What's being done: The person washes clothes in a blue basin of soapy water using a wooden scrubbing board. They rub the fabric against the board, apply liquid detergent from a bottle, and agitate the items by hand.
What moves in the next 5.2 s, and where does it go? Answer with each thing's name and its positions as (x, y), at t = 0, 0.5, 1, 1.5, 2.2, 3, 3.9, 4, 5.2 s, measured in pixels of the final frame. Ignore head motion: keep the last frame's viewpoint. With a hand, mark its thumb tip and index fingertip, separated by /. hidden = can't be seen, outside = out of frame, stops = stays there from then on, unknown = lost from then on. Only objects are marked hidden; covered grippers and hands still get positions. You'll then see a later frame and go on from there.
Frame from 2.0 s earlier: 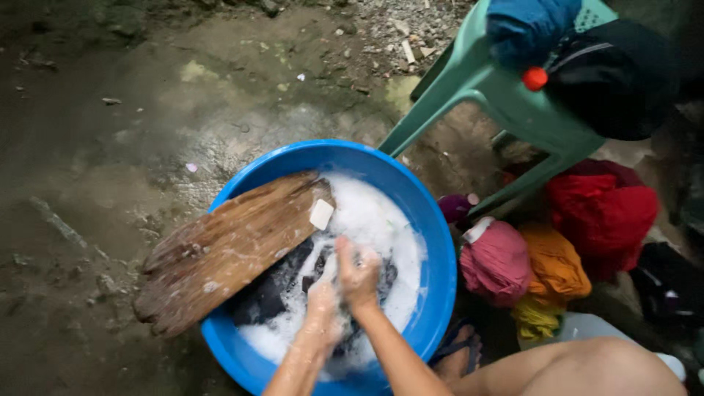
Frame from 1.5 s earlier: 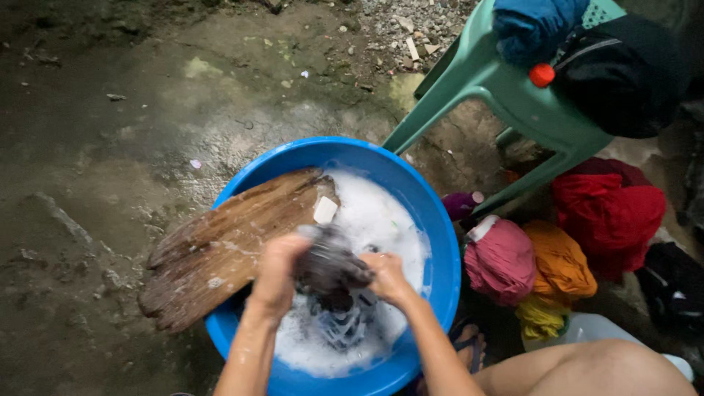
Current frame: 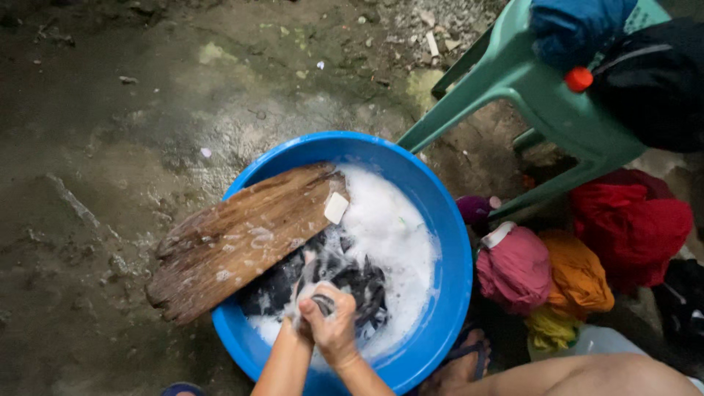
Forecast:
dark gray wet garment: (339, 295) (344, 301) (347, 283) (351, 294) (340, 283) (339, 288) (343, 281) (342, 276) (358, 264)
left hand: (319, 256)/(329, 259) (334, 264)/(336, 259) (320, 246)/(348, 256) (326, 266)/(330, 272) (315, 249)/(331, 246) (318, 263)/(317, 269) (321, 267)/(331, 272) (313, 257)/(319, 265) (366, 276)/(357, 257)
right hand: (309, 295)/(309, 300) (347, 276)/(352, 277) (368, 252)/(357, 251) (305, 310)/(309, 310) (302, 307)/(310, 285) (396, 270)/(387, 266) (328, 271)/(330, 279) (320, 277)/(321, 292) (359, 195)/(361, 215)

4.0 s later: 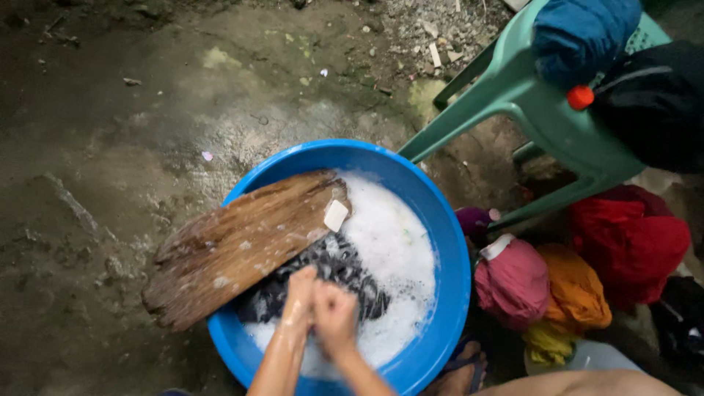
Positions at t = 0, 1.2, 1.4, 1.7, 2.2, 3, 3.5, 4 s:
dark gray wet garment: (341, 286) (357, 275) (344, 270) (310, 266) (318, 266) (337, 277) (344, 264) (344, 284)
left hand: (311, 267)/(317, 275) (365, 288)/(356, 268) (358, 265)/(353, 255) (273, 230)/(286, 223) (339, 272)/(348, 275) (353, 269)/(351, 260) (330, 261)/(352, 279) (340, 267)/(338, 261)
right hand: (318, 287)/(320, 302) (360, 206)/(361, 226) (360, 263)/(356, 231) (366, 292)/(374, 271) (351, 248)/(349, 263) (344, 313)/(355, 275) (335, 275)/(332, 289) (355, 288)/(364, 261)

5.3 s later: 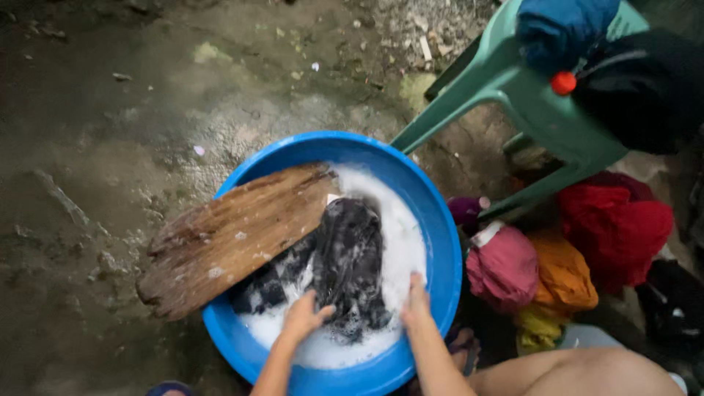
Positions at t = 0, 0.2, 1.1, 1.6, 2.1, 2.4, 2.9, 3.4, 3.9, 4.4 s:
dark gray wet garment: (350, 264) (352, 266) (332, 274) (340, 269) (342, 295) (343, 304) (341, 290) (354, 301) (352, 284) (338, 286)
left hand: (334, 307)/(318, 294) (342, 257)/(334, 255) (338, 266)/(334, 263) (316, 222)/(321, 229) (332, 266)/(343, 263) (383, 271)/(385, 280) (295, 250)/(306, 255) (340, 263)/(350, 270) (356, 266)/(354, 249) (345, 276)/(351, 278)
right hand: (412, 269)/(405, 271) (348, 288)/(355, 269) (334, 280)/(335, 291) (375, 274)/(375, 252) (345, 244)/(346, 262) (366, 273)/(367, 279) (365, 259)/(359, 252) (329, 283)/(337, 302) (355, 276)/(358, 260) (334, 282)/(340, 279)

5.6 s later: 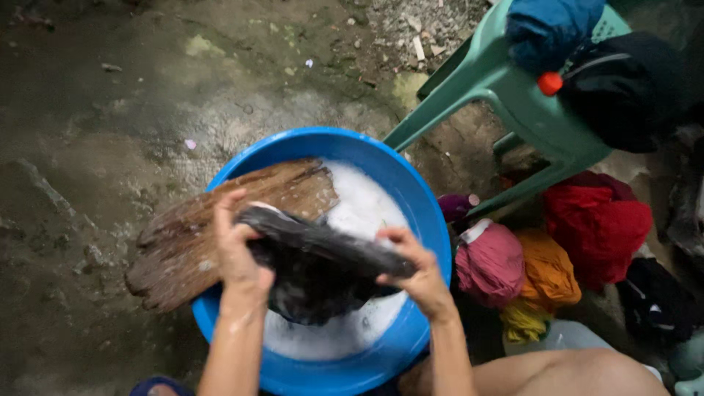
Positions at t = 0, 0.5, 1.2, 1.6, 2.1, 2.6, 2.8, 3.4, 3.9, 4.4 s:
dark gray wet garment: (319, 264) (327, 275) (363, 280) (344, 293) (353, 293) (342, 294) (334, 296) (337, 293) (341, 288) (339, 295)
left hand: (259, 229)/(246, 190) (320, 267)/(336, 266) (326, 266)/(335, 247) (313, 252)/(313, 239) (352, 285)/(347, 283) (317, 293)/(312, 290) (306, 250)/(311, 252) (330, 268)/(341, 272) (328, 242)/(328, 243) (337, 269)/(340, 269)
right hand: (377, 277)/(376, 253) (335, 241)/(336, 249) (404, 260)/(395, 243) (379, 260)/(365, 259) (392, 263)/(367, 265) (363, 306)/(377, 260) (361, 285)/(360, 270) (333, 269)/(330, 270) (350, 274)/(347, 261) (339, 246)/(337, 257)

